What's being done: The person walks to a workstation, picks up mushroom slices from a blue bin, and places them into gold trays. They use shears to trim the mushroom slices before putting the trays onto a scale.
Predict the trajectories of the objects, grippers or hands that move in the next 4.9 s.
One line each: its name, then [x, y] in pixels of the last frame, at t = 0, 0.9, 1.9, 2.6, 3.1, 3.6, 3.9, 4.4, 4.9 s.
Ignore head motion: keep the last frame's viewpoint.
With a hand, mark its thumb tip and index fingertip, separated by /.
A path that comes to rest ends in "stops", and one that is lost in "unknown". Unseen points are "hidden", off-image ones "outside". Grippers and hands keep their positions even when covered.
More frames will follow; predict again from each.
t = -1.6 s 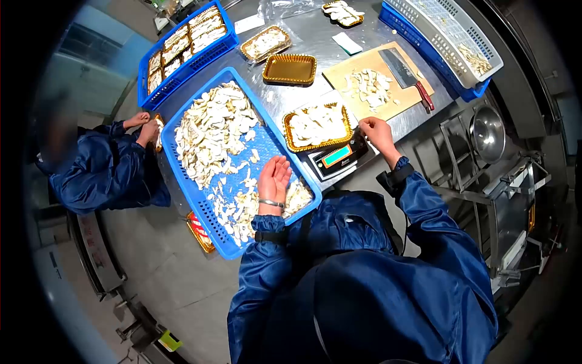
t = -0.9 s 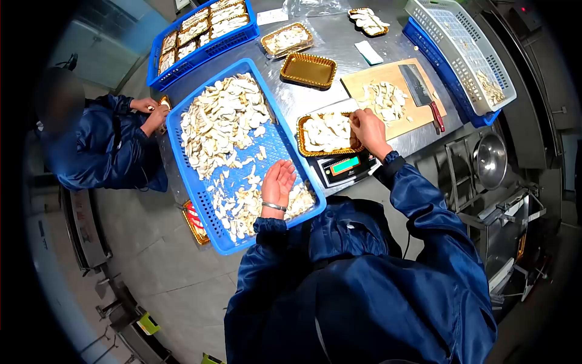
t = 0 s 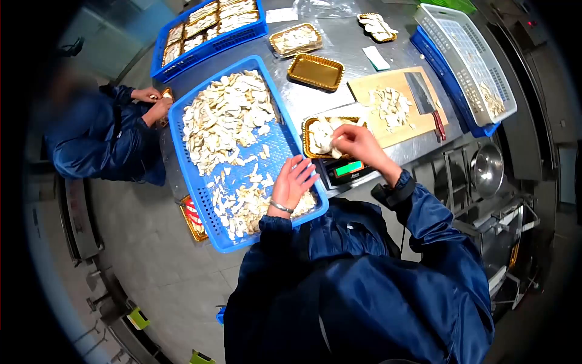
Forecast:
gold tray filled with mushroom slices: [333, 136] [333, 136] [333, 136] [333, 136] [333, 136] [334, 138] [302, 93] [210, 59] [206, 76]
handful of mushroom slices: [337, 143] [305, 175] [298, 172] [325, 166] [311, 168] [298, 174] [261, 185] [218, 210] [225, 198]
left hand: [288, 158]/[300, 156] [305, 164]/[305, 160] [294, 162]/[299, 157] [318, 158]/[325, 151] [310, 160]/[313, 158] [290, 164]/[296, 163] [252, 176]/[259, 173] [210, 202]/[218, 198] [218, 189]/[225, 187]
right hand: [337, 139]/[336, 136] [374, 118]/[375, 117] [356, 142]/[361, 143] [349, 156]/[350, 156] [373, 141]/[374, 143] [363, 141]/[365, 143] [334, 88]/[338, 96] [226, 46]/[230, 50] [280, 58]/[285, 57]

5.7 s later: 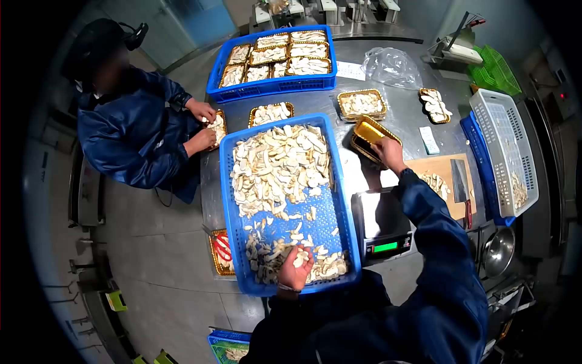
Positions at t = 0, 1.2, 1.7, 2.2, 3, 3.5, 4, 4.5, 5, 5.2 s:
empty gold tray: [376, 135] [394, 209] stops
handful of mushroom slices: [301, 258] [261, 273] [250, 266] [251, 259] [274, 260] [264, 254] [267, 252] [265, 251] stops
left hand: [294, 247]/[300, 246] [254, 258]/[261, 260] [246, 255]/[250, 252] [246, 248]/[250, 245] [269, 250]/[275, 247] [257, 241]/[262, 236] [255, 239]/[264, 237] [254, 240]/[262, 237] [252, 240]/[258, 238] [253, 242]/[258, 240]
right hand: [374, 147]/[376, 145] [319, 214]/[317, 215] [293, 244]/[290, 235] [278, 254]/[269, 243] [278, 213]/[283, 216] [279, 215]/[287, 219] [271, 230]/[277, 234] [293, 215]/[298, 212] [279, 215]/[276, 213] [291, 205]/[288, 201]

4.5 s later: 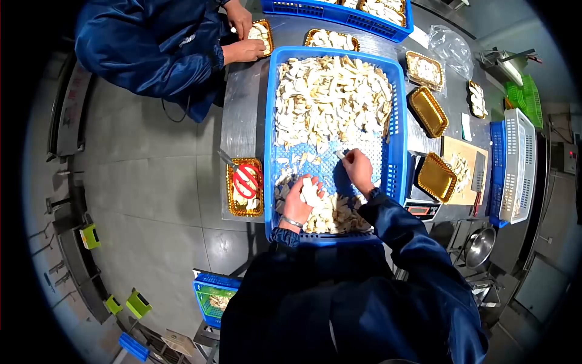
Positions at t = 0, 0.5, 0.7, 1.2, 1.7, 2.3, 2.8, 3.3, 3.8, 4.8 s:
handful of mushroom slices: [310, 192] [305, 195] [304, 195] [304, 193] [286, 197] [294, 205] [299, 202] [295, 199] [297, 201] [313, 200]
left hand: [299, 177]/[309, 174] [295, 177]/[302, 175] [294, 179]/[300, 176] [294, 177]/[300, 175] [275, 182]/[281, 178] [284, 187]/[293, 186] [289, 186]/[297, 183] [286, 184]/[293, 181] [288, 185]/[295, 183] [301, 182]/[310, 183]
right hand: [344, 155]/[349, 154] [331, 152]/[328, 149] [347, 145]/[342, 139] [359, 152]/[355, 151] [325, 161]/[329, 159] [311, 181]/[312, 179] [356, 152]/[347, 150] [336, 158]/[338, 154] [340, 167]/[342, 161] [329, 172]/[330, 174]

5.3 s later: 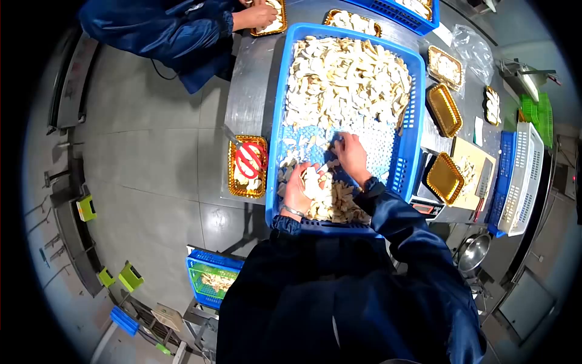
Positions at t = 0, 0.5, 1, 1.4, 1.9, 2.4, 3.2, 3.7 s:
left hand: [297, 162]/[309, 162] [293, 168]/[301, 166] [305, 165]/[313, 165] [304, 163]/[312, 162] [305, 164]/[313, 164] [309, 167]/[316, 166] [304, 165]/[312, 167] [314, 168]/[319, 168]
right hand: [332, 146]/[334, 137] [348, 139]/[330, 128] [351, 150]/[355, 143] [345, 136]/[348, 131] [362, 151]/[362, 145] [362, 147]/[368, 145] [359, 147]/[358, 145] [349, 145]/[354, 147]

